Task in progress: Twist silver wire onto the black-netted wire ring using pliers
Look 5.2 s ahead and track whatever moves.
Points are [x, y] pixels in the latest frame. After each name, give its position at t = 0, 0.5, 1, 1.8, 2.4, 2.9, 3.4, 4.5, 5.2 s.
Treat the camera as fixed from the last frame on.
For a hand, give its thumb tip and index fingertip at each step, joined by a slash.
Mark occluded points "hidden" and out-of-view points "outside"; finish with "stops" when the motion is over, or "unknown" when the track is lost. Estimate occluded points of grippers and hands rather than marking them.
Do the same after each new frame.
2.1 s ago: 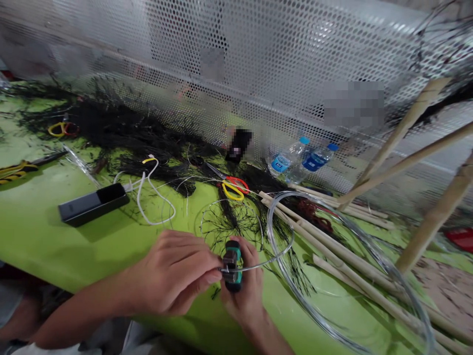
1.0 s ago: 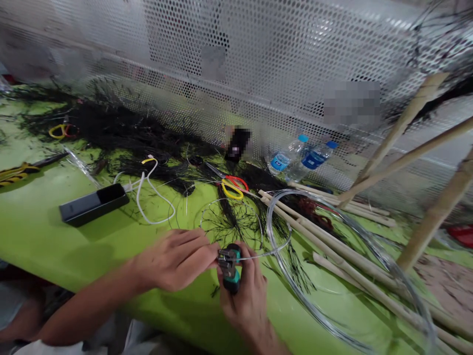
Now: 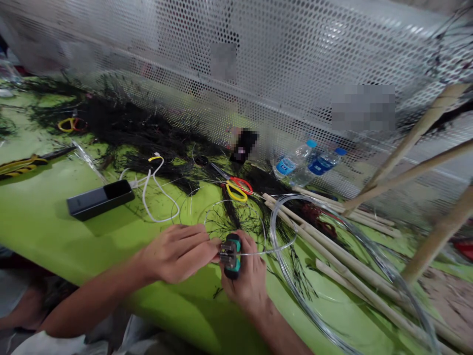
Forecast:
green and black pliers: [231, 255] [240, 295] [246, 308] [253, 305] [253, 312] [254, 319] [250, 295] [250, 290] [248, 294]
length of silver wire: [262, 252] [253, 251] [257, 259] [251, 255] [244, 251] [244, 260] [249, 247] stops
left hand: [212, 250]/[217, 247] [229, 248]/[231, 245] [236, 266]/[237, 251] [231, 258]/[234, 249] [233, 253]/[235, 254] [230, 252]/[235, 254] [230, 247]/[231, 247] [232, 242]/[227, 243] [223, 251]/[222, 256]
right hand: [229, 257]/[231, 231] [226, 303]/[228, 289] [231, 334]/[227, 309] [251, 328]/[243, 325] unknown

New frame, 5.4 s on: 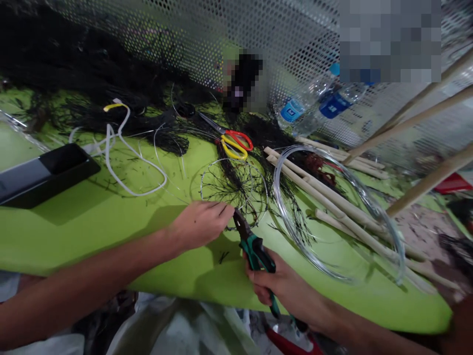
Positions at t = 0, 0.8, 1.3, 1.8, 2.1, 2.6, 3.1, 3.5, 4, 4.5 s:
green and black pliers: [252, 248] [255, 244] [423, 315] [293, 207] [284, 208] [313, 183] [389, 178] outside [309, 190] [265, 206]
length of silver wire: [251, 204] [267, 180] hidden hidden hidden hidden hidden hidden [301, 105] [307, 186]
left hand: [225, 214]/[223, 219] [248, 187]/[238, 181] unknown
right hand: [244, 273]/[243, 258] [262, 268]/[263, 255] outside/[340, 328] [267, 300]/[244, 242] [270, 276]/[246, 226] [270, 206]/[271, 165] [338, 209]/[313, 179] outside [302, 210]/[286, 185] [260, 218]/[263, 188]

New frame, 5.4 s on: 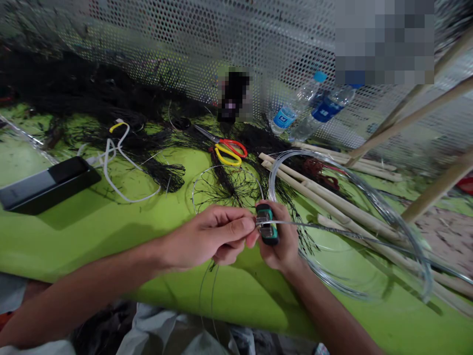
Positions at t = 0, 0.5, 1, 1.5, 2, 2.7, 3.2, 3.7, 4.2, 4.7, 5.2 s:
green and black pliers: [267, 225] [267, 226] [267, 227] [262, 221] [275, 218] [253, 213] [248, 217] [252, 218] stops
length of silver wire: [288, 223] [290, 229] [289, 225] [277, 207] [280, 207] [269, 180] [262, 156] [254, 134] [258, 132] [266, 130] [253, 115]
left hand: [260, 219]/[245, 246] [266, 224]/[250, 250] [263, 219]/[247, 247] [250, 202]/[243, 228] [249, 203]/[248, 219] [228, 188]/[234, 198] [213, 168]/[222, 178] [200, 143]/[209, 145] [198, 141]/[206, 146] [204, 158]/[217, 150] [200, 172]/[202, 168]
right hand: [259, 229]/[260, 202] [258, 229]/[259, 205] [258, 224]/[256, 208] [261, 225]/[252, 204] [282, 228]/[269, 197] [275, 221]/[257, 198] [265, 222]/[251, 200] [388, 242]/[350, 193] outside [307, 175]/[297, 181] [300, 142]/[296, 144]

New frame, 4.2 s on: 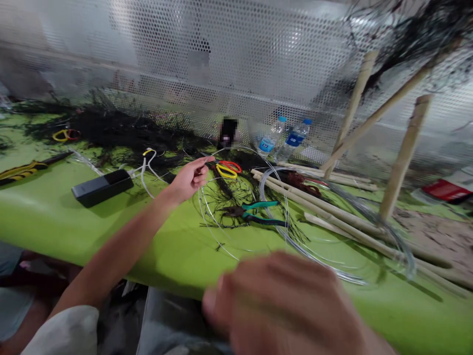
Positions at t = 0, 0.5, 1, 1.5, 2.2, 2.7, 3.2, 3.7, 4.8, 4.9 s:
length of silver wire: [244, 148] [248, 145] [239, 138] [212, 153] [213, 145] [238, 224] [246, 229] [243, 228] [227, 208] [245, 218]
left hand: [206, 155]/[211, 159] [211, 163]/[219, 159] [209, 171]/[210, 169] [192, 176]/[193, 176] [182, 174]/[186, 169] [227, 219]/[229, 224] [220, 222]/[228, 222] [160, 150]/[160, 149] [209, 207]/[207, 212] [240, 216]/[233, 222]
right hand: [244, 307]/[217, 291] [279, 172]/[276, 179] [273, 153]/[271, 156] [227, 240]/[230, 250] [245, 225]/[253, 235] [257, 225]/[265, 234] [266, 229]/[263, 233] [266, 234]/[263, 236] [253, 222]/[239, 209] [263, 211]/[248, 202]

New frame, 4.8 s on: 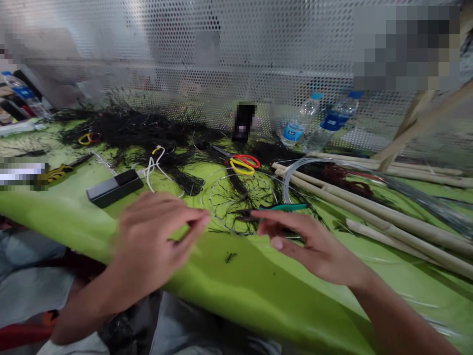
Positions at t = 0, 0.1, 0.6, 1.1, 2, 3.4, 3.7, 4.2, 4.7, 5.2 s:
length of silver wire: [233, 219] [256, 234] [249, 229] [238, 229] [247, 232] [244, 221] [248, 229] [251, 230] [253, 227] [243, 223]
left hand: [206, 220]/[204, 225] [249, 231]/[241, 237] [217, 202]/[223, 205] [220, 217]/[218, 222] [231, 223]/[233, 225] [233, 206]/[238, 216] [234, 219]/[237, 222] [245, 227]/[246, 234] [242, 220]/[241, 226] [241, 223]/[239, 231]
right hand: [268, 238]/[250, 218] [281, 227]/[261, 211] [273, 216]/[263, 223] [261, 236]/[255, 235] [268, 238]/[258, 235] [250, 219]/[252, 228] [247, 222]/[245, 221] [248, 228]/[246, 224] [240, 244]/[238, 217] [239, 224]/[238, 229]

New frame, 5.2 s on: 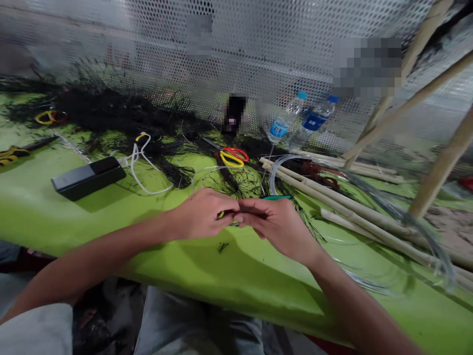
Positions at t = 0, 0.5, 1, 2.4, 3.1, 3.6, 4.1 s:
length of silver wire: [238, 213] [249, 209] [247, 207] [239, 203] [250, 204] [301, 148] [287, 140]
left hand: [236, 213]/[233, 221] [242, 215]/[248, 217] [244, 217]/[241, 227] [247, 211]/[230, 222] [252, 201]/[238, 210] [306, 139]/[272, 169] [288, 134]/[266, 160]
right hand: [235, 214]/[233, 219] [240, 213]/[229, 196] [242, 213]/[229, 213] [248, 217]/[232, 220] [248, 208]/[256, 209] [299, 160]/[304, 166] [272, 173]/[287, 196]

